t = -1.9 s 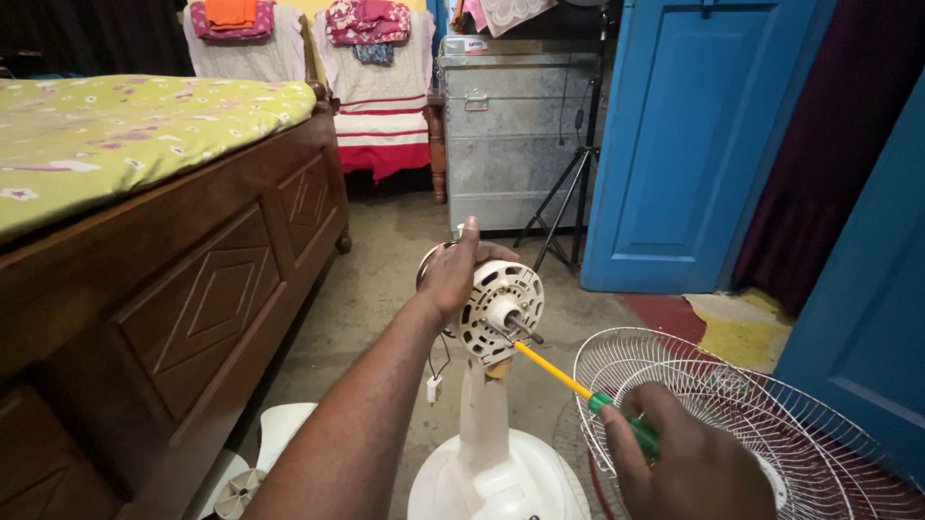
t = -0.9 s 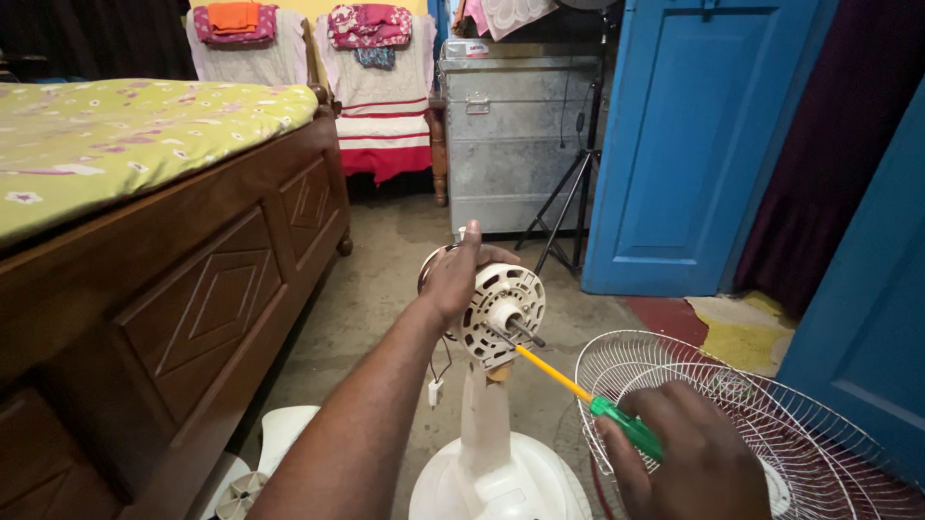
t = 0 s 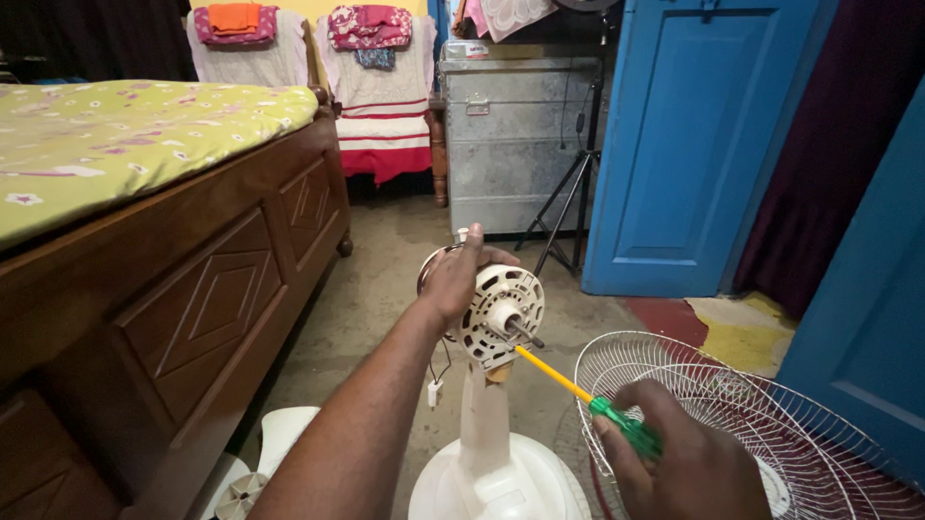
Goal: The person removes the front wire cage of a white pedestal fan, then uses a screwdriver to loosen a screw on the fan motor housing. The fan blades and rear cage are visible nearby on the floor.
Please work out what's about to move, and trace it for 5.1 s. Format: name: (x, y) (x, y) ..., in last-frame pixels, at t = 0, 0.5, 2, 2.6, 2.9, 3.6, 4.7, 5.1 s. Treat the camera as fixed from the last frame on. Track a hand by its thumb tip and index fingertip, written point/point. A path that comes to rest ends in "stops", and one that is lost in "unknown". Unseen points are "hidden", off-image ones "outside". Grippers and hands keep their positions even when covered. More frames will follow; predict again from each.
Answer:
screwdriver with green handle and yellow shaft: (582, 394) (582, 393) (599, 368) (598, 363) (596, 351) (604, 345) (606, 345) (611, 361)
left hand: (474, 224)/(514, 265) (474, 226)/(514, 266) (494, 253)/(510, 267) (494, 254)/(510, 267) (492, 252)/(510, 267) (493, 252)/(509, 270) (466, 224)/(516, 267) (468, 224)/(516, 267)
right hand: (603, 423)/(619, 420) (610, 429)/(625, 417) (630, 409)/(642, 397) (635, 400)/(642, 390) (623, 376)/(645, 387) (628, 373)/(656, 380) (625, 384)/(650, 357) (646, 376)/(655, 394)

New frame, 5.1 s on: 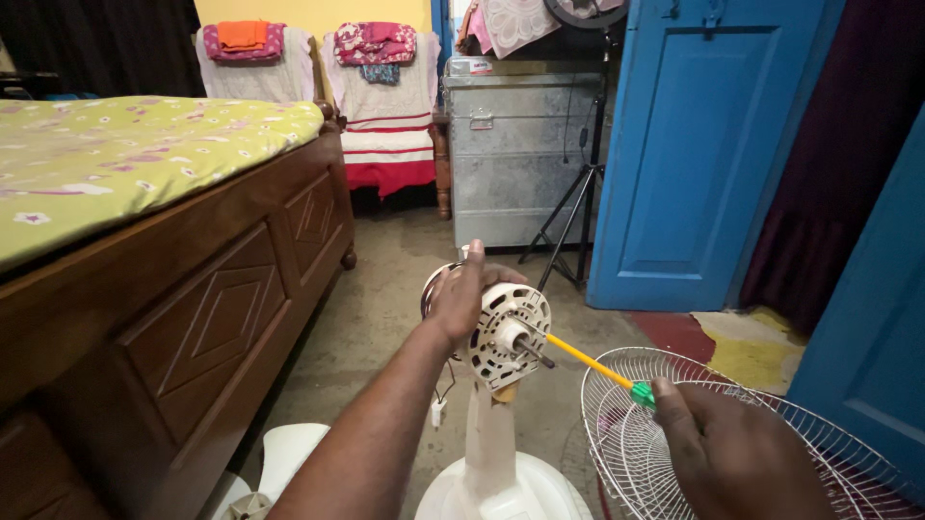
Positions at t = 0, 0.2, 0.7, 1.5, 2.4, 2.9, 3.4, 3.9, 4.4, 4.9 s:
right hand: (654, 396)/(664, 415) (656, 403)/(673, 405) (631, 414)/(658, 400) (634, 420)/(660, 411) (633, 425)/(659, 414) (641, 413)/(652, 419) (640, 425)/(661, 421) (630, 417)/(650, 406) (642, 423)/(665, 413) (640, 411)/(663, 405)

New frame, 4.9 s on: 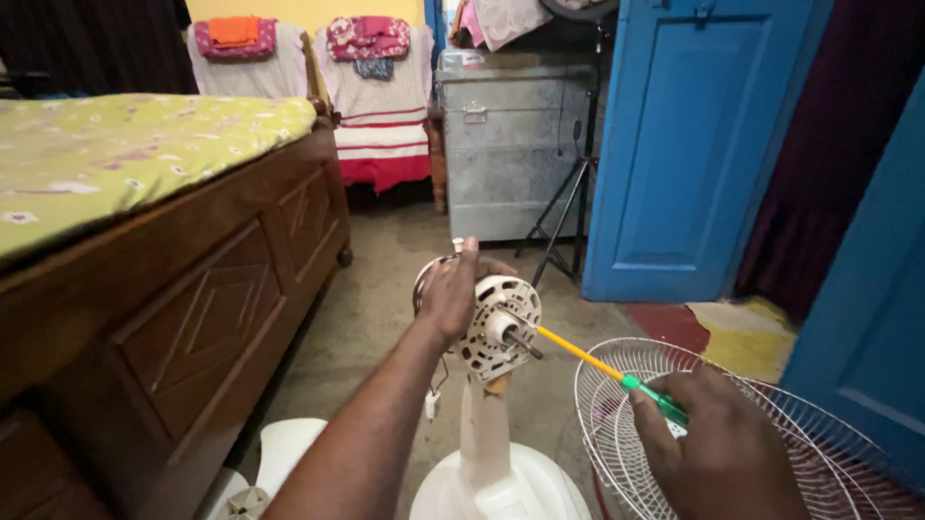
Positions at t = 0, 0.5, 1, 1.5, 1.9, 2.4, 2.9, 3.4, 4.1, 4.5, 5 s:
screwdriver with green handle and yellow shaft: (608, 370) (606, 372) (607, 365) (606, 366) (602, 373) (602, 376) (604, 372) (602, 380) stops
right hand: (632, 399)/(655, 393) (626, 408)/(649, 393) (632, 397)/(658, 376) (630, 396)/(651, 386) (628, 407)/(641, 406) (623, 413)/(648, 404) (625, 407)/(646, 388) (622, 398)/(640, 400) (612, 421)/(635, 404) (620, 402)/(630, 398) (614, 412)/(632, 391)

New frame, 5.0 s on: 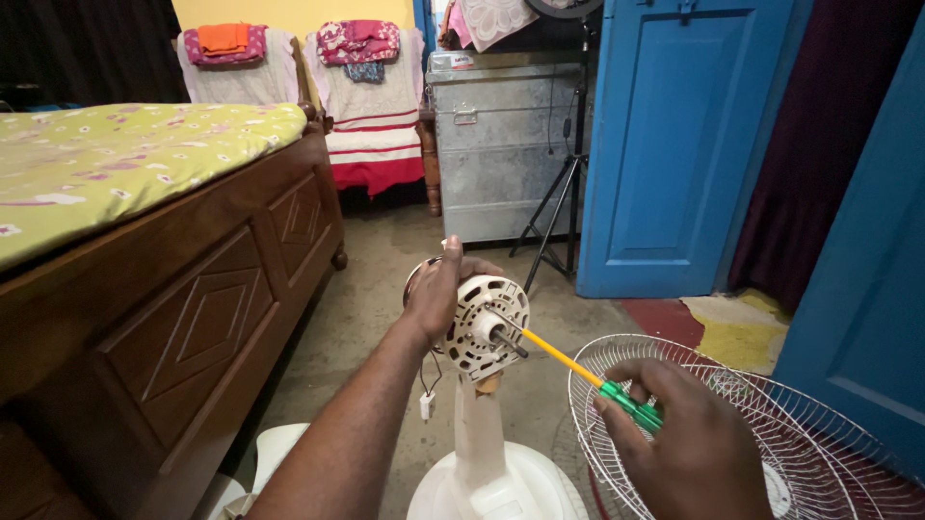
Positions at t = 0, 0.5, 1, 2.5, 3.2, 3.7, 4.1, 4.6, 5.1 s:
screwdriver with green handle and yellow shaft: (588, 377) (564, 466) (519, 501) outside hidden hidden hidden hidden hidden
left hand: (450, 235)/(498, 278) (449, 237)/(498, 280) (481, 261)/(495, 280) (457, 504)/(440, 498) (476, 261)/(462, 256) (478, 250)/(504, 275) (489, 258)/(503, 267) (491, 256)/(507, 272) (488, 254)/(507, 273)
right hand: (602, 408)/(620, 387) (617, 473)/(621, 479) outside/(545, 513) outside (533, 406)/(550, 418) (518, 325)/(520, 328) (519, 318)/(520, 325) stops

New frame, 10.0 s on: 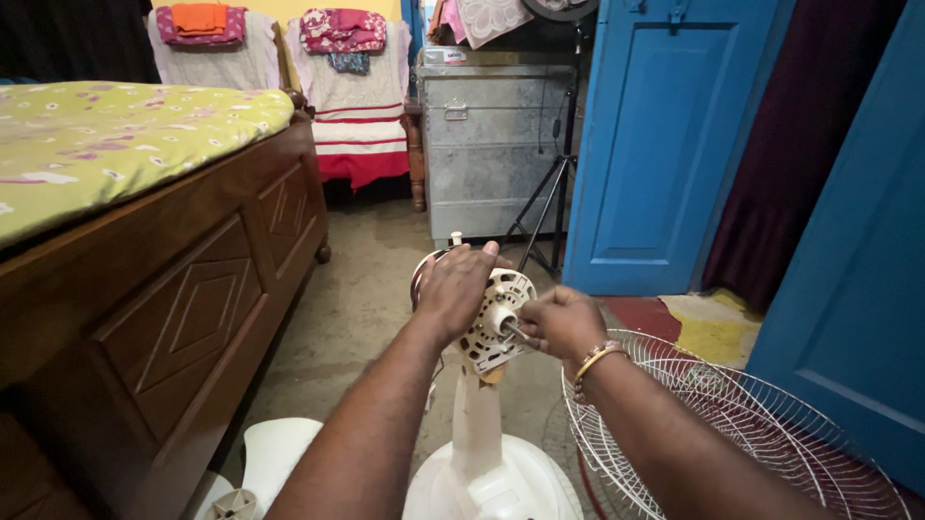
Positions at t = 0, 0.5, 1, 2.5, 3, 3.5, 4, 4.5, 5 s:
right hand: (524, 306)/(531, 306) (524, 357)/(526, 353) (498, 342)/(515, 347) (495, 342)/(513, 351) (494, 345)/(515, 359) (495, 344)/(512, 353) stops

